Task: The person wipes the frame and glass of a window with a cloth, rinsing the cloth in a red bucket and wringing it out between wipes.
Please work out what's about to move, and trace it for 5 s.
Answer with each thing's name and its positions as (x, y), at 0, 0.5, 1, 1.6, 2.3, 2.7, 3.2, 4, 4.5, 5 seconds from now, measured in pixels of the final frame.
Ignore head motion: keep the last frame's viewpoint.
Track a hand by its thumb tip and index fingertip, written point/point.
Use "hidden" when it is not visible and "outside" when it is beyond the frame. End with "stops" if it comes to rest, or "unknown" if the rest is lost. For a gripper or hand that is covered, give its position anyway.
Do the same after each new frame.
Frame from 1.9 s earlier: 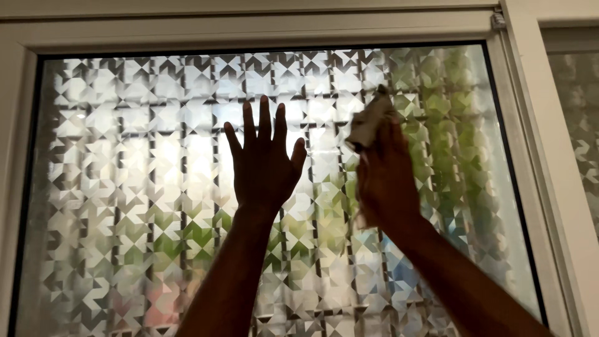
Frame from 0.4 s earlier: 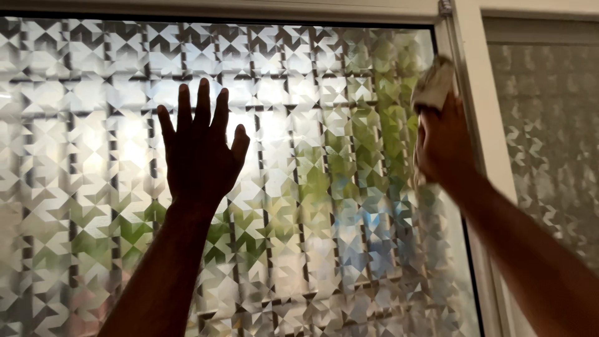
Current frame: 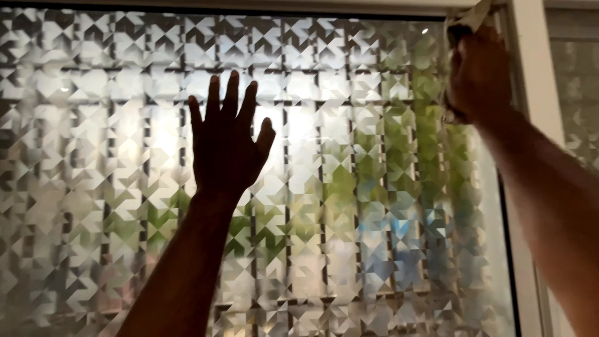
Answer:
grey-beige cloth: (466, 25) (399, 27) (281, 32) (268, 20) outside outside outside outside outside outside
left hand: (268, 121)/(250, 84) (291, 122)/(271, 80) (290, 123)/(281, 81) (277, 113)/(260, 74) (223, 77)/(210, 25) (201, 33)/outside (158, 6)/outside (312, 39)/outside (366, 19)/outside outside
right hand: (454, 54)/(462, 54) (404, 50)/(408, 53) (290, 46)/(283, 33) (277, 50)/(265, 36) (237, 15)/outside outside outside (351, 14)/outside outside outside

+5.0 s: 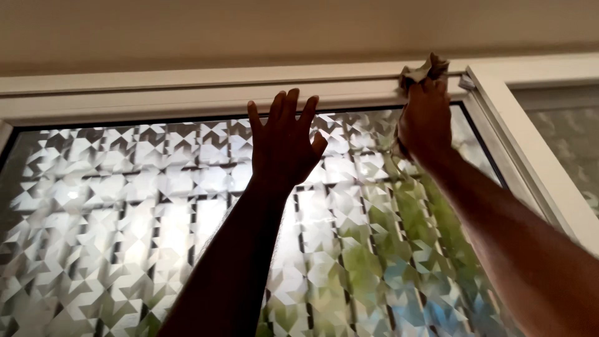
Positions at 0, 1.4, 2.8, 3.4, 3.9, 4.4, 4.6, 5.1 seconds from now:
grey-beige cloth: (422, 77) (434, 84) (217, 57) (184, 69) (184, 79) (261, 102) (231, 90) (207, 120)
left hand: (319, 137)/(310, 96) (254, 129)/(233, 93) (182, 104)/(165, 69) (188, 95)/(135, 55) (177, 91)/(166, 69) (101, 123)/(108, 108) (83, 143)/(90, 114) (193, 166)/(172, 135)
right hand: (410, 104)/(408, 90) (419, 116)/(425, 100) (223, 99)/(213, 65) (200, 103)/(193, 88) (204, 94)/(181, 75) (255, 115)/(229, 91) (258, 117)/(234, 91) (228, 167)/(211, 126)

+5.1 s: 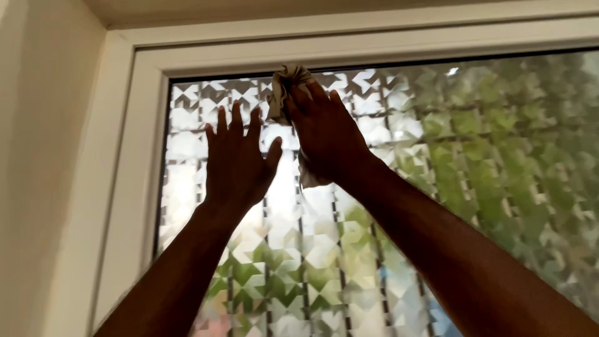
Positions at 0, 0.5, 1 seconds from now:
grey-beige cloth: (286, 91) (323, 80) (473, 69)
left hand: (275, 141)/(252, 108) (295, 116)/(283, 82) (333, 119)/(328, 81)
right hand: (307, 141)/(291, 98) (343, 133)/(327, 86) (477, 116)/(473, 93)

